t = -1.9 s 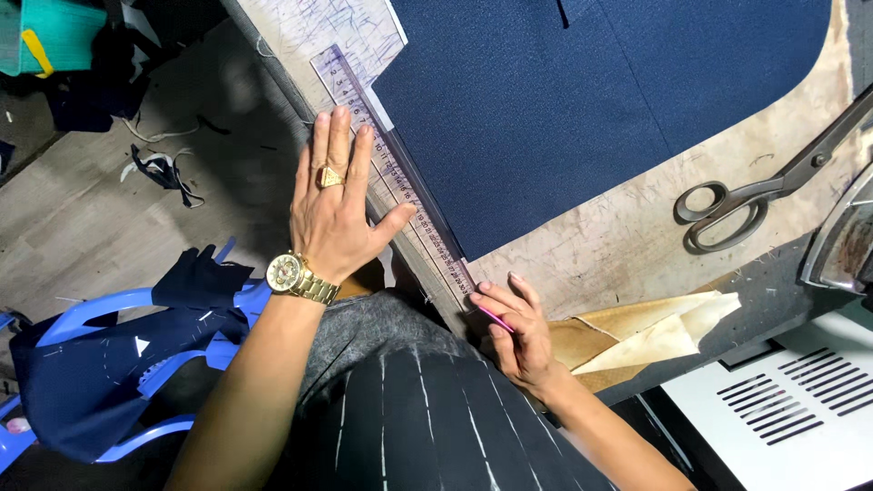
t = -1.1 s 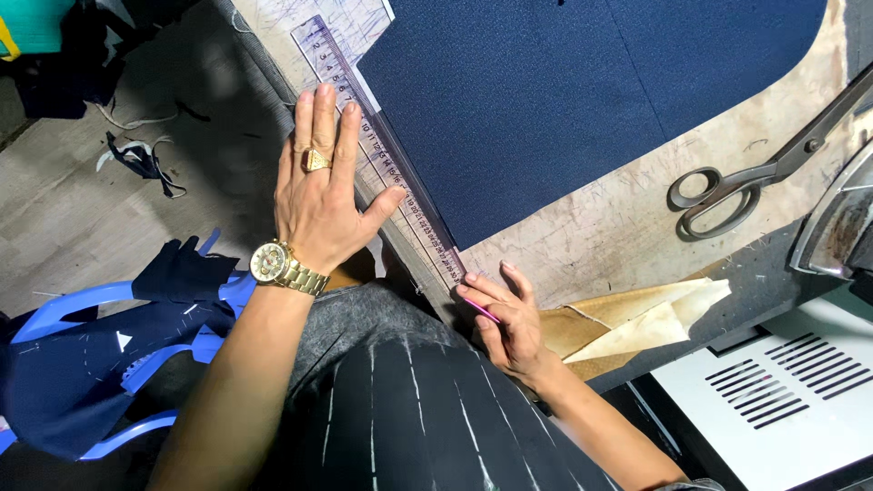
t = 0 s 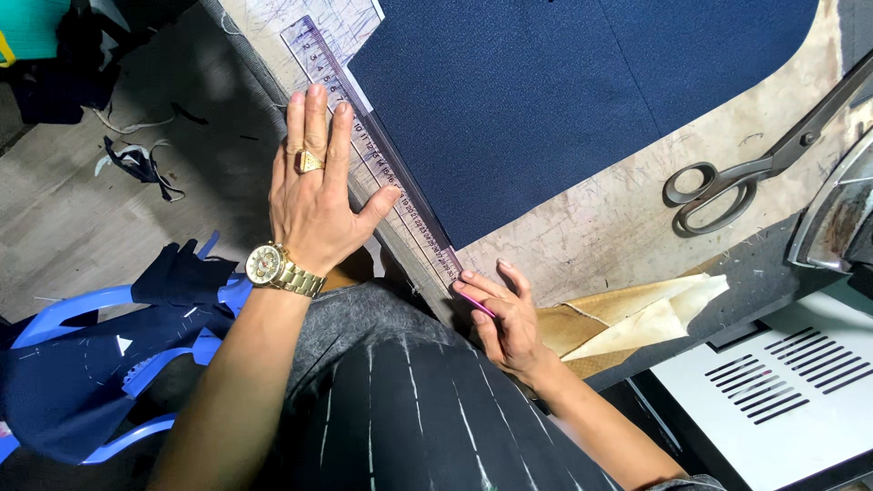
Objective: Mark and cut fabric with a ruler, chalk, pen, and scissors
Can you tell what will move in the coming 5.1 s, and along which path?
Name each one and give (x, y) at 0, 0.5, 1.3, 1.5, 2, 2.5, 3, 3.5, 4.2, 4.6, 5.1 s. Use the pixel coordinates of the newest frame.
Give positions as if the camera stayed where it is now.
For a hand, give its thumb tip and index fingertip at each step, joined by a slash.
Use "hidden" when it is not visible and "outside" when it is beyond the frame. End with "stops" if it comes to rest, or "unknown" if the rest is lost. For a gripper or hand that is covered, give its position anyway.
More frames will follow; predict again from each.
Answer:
clear plastic ruler: (379, 161) (379, 163) (379, 173) (377, 173) (373, 173) (371, 174) (378, 172) (375, 168) (374, 158) (323, 161) hidden
pink tailor's chalk: (479, 306) (475, 303) (474, 302) (471, 299) (368, 115) (368, 123) (420, 189) (444, 225) (498, 275) (535, 298) (555, 297)
left hand: (398, 185)/(344, 108) (394, 183)/(344, 106) (427, 223)/(344, 113) (428, 226)/(344, 111) (409, 226)/(344, 115) (401, 225)/(344, 117) (416, 223)/(344, 113) (426, 224)/(345, 113) (421, 228)/(344, 111) (329, 155)/(250, 93) unknown
right hand: (479, 311)/(479, 313) (478, 310)/(475, 310) (476, 308)/(467, 294) (474, 306)/(466, 296) (374, 127)/(378, 119) (375, 135)/(381, 132) (424, 203)/(422, 185) (449, 239)/(445, 221) (502, 287)/(498, 271) (534, 302)/(532, 288) (650, 217)/(658, 223)

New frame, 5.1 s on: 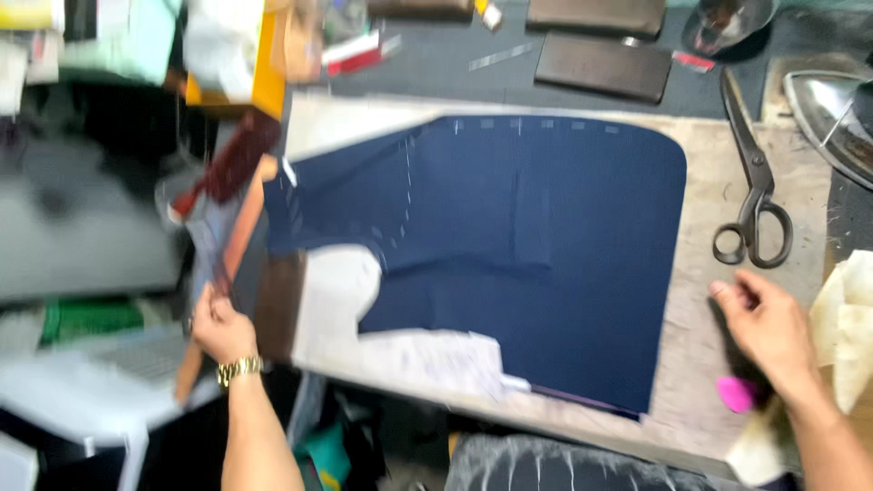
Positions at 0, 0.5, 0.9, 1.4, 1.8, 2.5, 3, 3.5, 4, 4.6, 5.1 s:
clear plastic ruler: (209, 280) (218, 271) (228, 262) hidden hidden hidden hidden hidden hidden hidden hidden
navy fabric jacket panel: (498, 245) (502, 245) (466, 227) (437, 240) (439, 233) (435, 239) (436, 212) (459, 200) stops
large metal tailor's scissors: (757, 184) (757, 184) (757, 184) (757, 184) (746, 180) (631, 355) (548, 375) (543, 349) stops
left hand: (221, 304)/(214, 285) (349, 151)/(342, 135) (299, 274)/(278, 286) (399, 289)/(395, 283) (556, 143)/(559, 134) (514, 166)/(514, 168) (543, 195)/(556, 190) (554, 200)/(563, 197) stops
right hand: (716, 286)/(733, 275) (659, 198)/(693, 182) (605, 117)/(621, 92) (730, 271)/(740, 253) (717, 247)/(731, 230) (607, 382)/(599, 406) (523, 413)/(515, 406) (505, 381)/(502, 399) (505, 373)/(508, 376) (499, 379)/(503, 387) (499, 381)/(497, 396)

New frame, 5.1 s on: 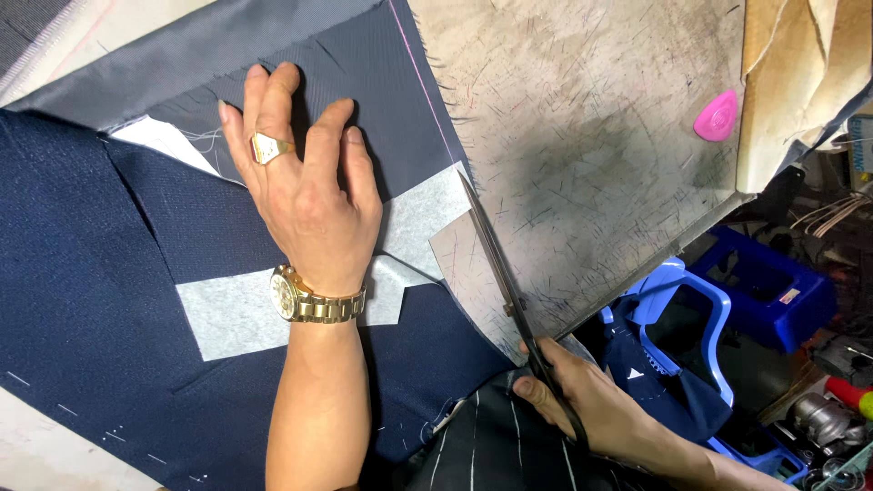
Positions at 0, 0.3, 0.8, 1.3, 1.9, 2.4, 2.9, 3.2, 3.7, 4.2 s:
large metal tailor's scissors: (516, 308) (508, 283) (505, 281) (490, 250) (484, 219) (480, 193) (476, 175) (470, 151) (466, 138) (462, 121)
right hand: (514, 380)/(518, 372) (503, 364)/(498, 343) (498, 358)/(501, 349) (481, 332)/(486, 321) (470, 308)/(488, 314) (466, 288)/(478, 295) (460, 273)/(466, 269) (456, 252)/(462, 248) (450, 240)/(464, 247) (443, 231)/(462, 237)

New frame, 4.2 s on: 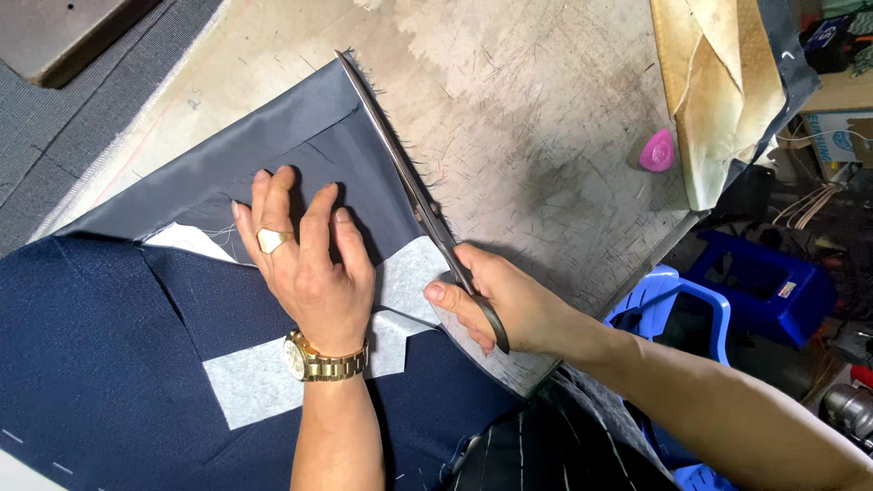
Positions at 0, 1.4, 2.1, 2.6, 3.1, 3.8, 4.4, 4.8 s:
navy fabric jacket panel: (243, 327) (302, 460) (300, 417) (294, 411) (294, 414) (290, 408) (298, 409) (302, 410)
large metal tailor's scissors: (427, 210) (681, 212) (599, 154) (580, 162) (573, 168) (513, 184) (480, 195) (451, 207)
left hand: (332, 212)/(337, 193) (464, 326)/(422, 314) (456, 226)/(458, 218) (465, 208)/(475, 205) (464, 207)/(474, 205) (466, 209)/(475, 206) stops
right hand: (428, 293)/(447, 294) (745, 221)/(697, 226) (680, 158)/(653, 170) (654, 172)/(663, 160) (646, 177)/(661, 161) (580, 183)/(600, 168) (555, 197)/(572, 183) (522, 207)/(543, 193)

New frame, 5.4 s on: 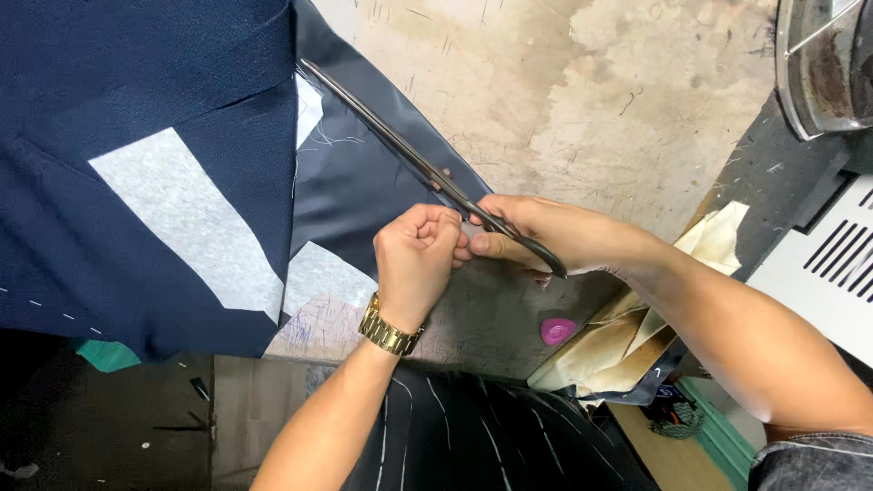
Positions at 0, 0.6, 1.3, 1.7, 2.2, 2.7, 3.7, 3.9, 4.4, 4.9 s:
navy fabric jacket panel: (170, 161) (115, 174) (145, 171) (71, 207) (174, 175) (381, 241) (278, 103) (252, 100) (210, 124) (210, 127)
large metal tailor's scissors: (442, 181) (560, 230) (615, 89) (618, 103) stops
left hand: (450, 217)/(460, 222) (394, 299)/(403, 304) (144, 146)/(87, 93) (306, 316)/(323, 263) outside outside outside (148, 295)/(142, 293) (112, 224)/(116, 200) (155, 307)/(148, 255)
right hand: (464, 245)/(491, 255) (574, 313)/(566, 317) (606, 216)/(627, 189) (333, 241)/(350, 213) outside (793, 251)/(837, 239) (443, 322)/(472, 316) (437, 328)/(458, 310) (424, 238)/(485, 214) (271, 293)/(285, 278)

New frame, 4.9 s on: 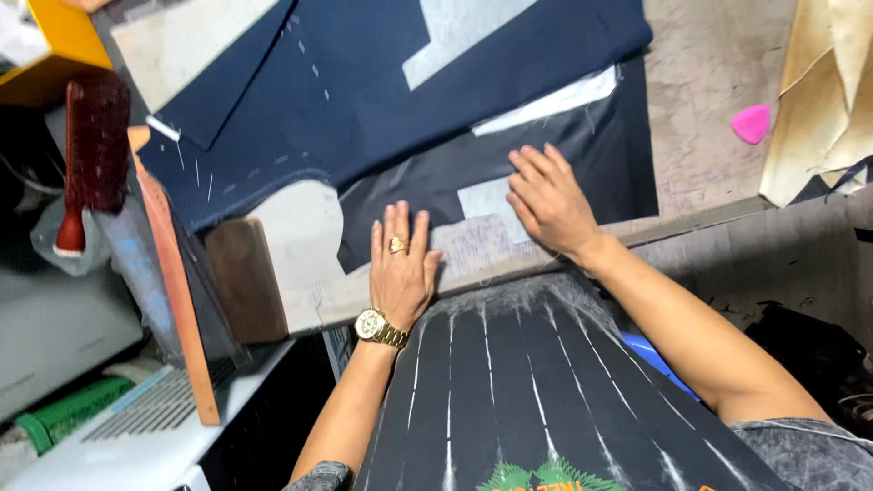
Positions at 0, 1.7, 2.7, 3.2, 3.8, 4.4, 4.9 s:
clear plastic ruler: (199, 280) (167, 275) (384, 273) (324, 299) (342, 289) (486, 258) (502, 242)
blue and silver pen: hidden hidden hidden outside outside (658, 160) (530, 201)
left hand: (437, 248)/(421, 212) (201, 327)/(202, 316) (393, 277)/(390, 264) (329, 298)/(329, 293) (351, 295)/(350, 290) (480, 251)/(475, 227) (520, 258)/(498, 223)
right hand: (505, 195)/(508, 179) (705, 117)/(705, 105) (612, 125)/(613, 124) outside outside (629, 132)/(605, 125) (513, 218)/(511, 206)

